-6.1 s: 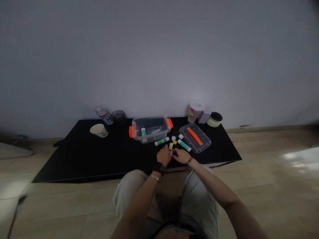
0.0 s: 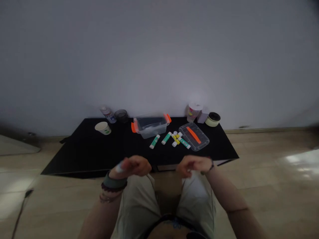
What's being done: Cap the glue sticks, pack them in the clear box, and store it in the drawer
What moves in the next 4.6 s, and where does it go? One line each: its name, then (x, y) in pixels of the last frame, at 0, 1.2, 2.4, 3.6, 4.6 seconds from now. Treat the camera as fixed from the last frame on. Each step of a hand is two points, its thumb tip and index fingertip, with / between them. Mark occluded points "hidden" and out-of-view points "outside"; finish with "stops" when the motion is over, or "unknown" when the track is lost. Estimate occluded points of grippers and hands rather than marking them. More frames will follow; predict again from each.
green glue stick: (166, 138) (166, 138) (168, 137) (165, 148) (166, 151)
right hand: (192, 168)/(189, 178) (187, 125)/(183, 137) (174, 148)/(173, 143) (173, 140)/(172, 141) (171, 145)/(170, 149)

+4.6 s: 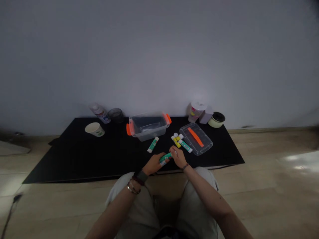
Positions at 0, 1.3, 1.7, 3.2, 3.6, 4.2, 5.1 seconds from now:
green glue stick: (153, 145) (153, 145) (153, 145) (153, 145) (153, 145) (158, 142) (162, 148)
green glue stick: (165, 157) (166, 154) (166, 155) hidden (143, 134) stops
white glue cap: (172, 154) (174, 149) (174, 149) hidden hidden (141, 128) (141, 128)
left hand: (169, 160)/(167, 158) (169, 156)/(169, 152) (168, 157)/(166, 152) unknown
right hand: (171, 149)/(171, 154) (169, 146)/(172, 151) (169, 146)/(173, 151) (163, 146)/(164, 146) (161, 147)/(163, 147) (178, 140)/(179, 137) (184, 138)/(184, 134)

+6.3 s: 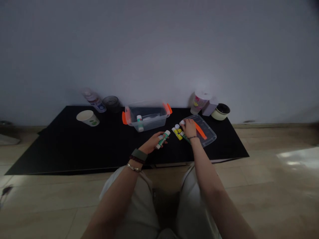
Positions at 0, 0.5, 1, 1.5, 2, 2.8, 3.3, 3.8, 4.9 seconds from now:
green glue stick: (163, 139) (163, 137) (165, 138) (164, 136) (163, 137) (168, 137) (168, 138) (167, 138) (162, 127)
white glue cap: (182, 123) (170, 131) (172, 133) (172, 134) (174, 133) (177, 132) (174, 133) (176, 133) (167, 122)
left hand: (167, 135)/(167, 134) (169, 135)/(168, 131) (170, 136)/(168, 131) (159, 125)/(165, 132) (155, 126)/(164, 133) (169, 135)/(170, 134) (171, 141)/(171, 138) (172, 140)/(171, 139) (162, 128)/(161, 123)
right hand: (181, 124)/(182, 121) (172, 128)/(172, 128) (171, 130)/(172, 132) (170, 128)/(172, 134) (171, 129)/(174, 135) (171, 128)/(173, 133) (170, 130)/(170, 134) (171, 129)/(171, 135) (178, 125)/(173, 127)

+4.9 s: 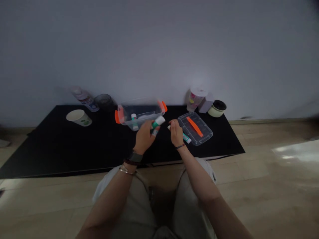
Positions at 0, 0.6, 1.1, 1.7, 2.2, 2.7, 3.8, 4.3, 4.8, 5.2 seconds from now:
green glue stick: (156, 125) (142, 113) (140, 120) (139, 117) (138, 121) stops
green glue stick: (186, 137) (186, 137) (186, 137) (184, 137) (183, 136) (179, 135) (160, 132) (160, 131) (161, 136) (164, 136)
white glue cap: (161, 120) (141, 107) (140, 113) (140, 108) (138, 115) stops
white glue cap: (173, 124) (173, 124) (173, 124) (173, 124) (173, 124) (173, 124) (171, 122) (167, 124) (165, 132) (166, 132)
left hand: (157, 126)/(155, 121) (145, 113)/(141, 114) (142, 119)/(139, 114) (142, 109)/(140, 105) (159, 135)/(160, 134) (164, 133)/(165, 134) (165, 134)/(162, 136) (163, 135)/(161, 135) (167, 137)/(165, 137) (168, 139)/(166, 135)
right hand: (172, 122)/(168, 125) (166, 124)/(164, 126) (161, 126)/(162, 127) (172, 121)/(173, 123) (180, 133)/(183, 131) (175, 132)/(180, 134) (170, 124)/(171, 121) (166, 127)/(166, 121) (163, 126)/(166, 131) (164, 127)/(167, 132)

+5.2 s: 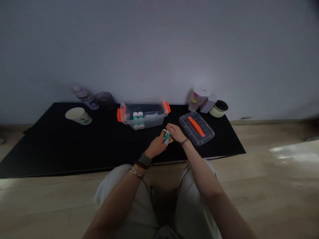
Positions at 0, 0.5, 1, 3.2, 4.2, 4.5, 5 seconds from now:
green glue stick: (167, 136) (167, 138) (167, 136) (147, 108) (147, 119) (148, 119) (150, 119)
yellow glue stick: (170, 140) (170, 140) (170, 140) (170, 140) (170, 140) (170, 140) (165, 135)
white glue cap: (169, 131) (169, 131) (169, 131) (144, 100) (147, 112) (148, 112) (150, 112)
left hand: (171, 139)/(168, 135) (167, 142)/(164, 135) (170, 138)/(168, 136) (150, 107)/(146, 105) (146, 115)/(144, 113) (153, 110)/(153, 108) (160, 134)/(159, 138)

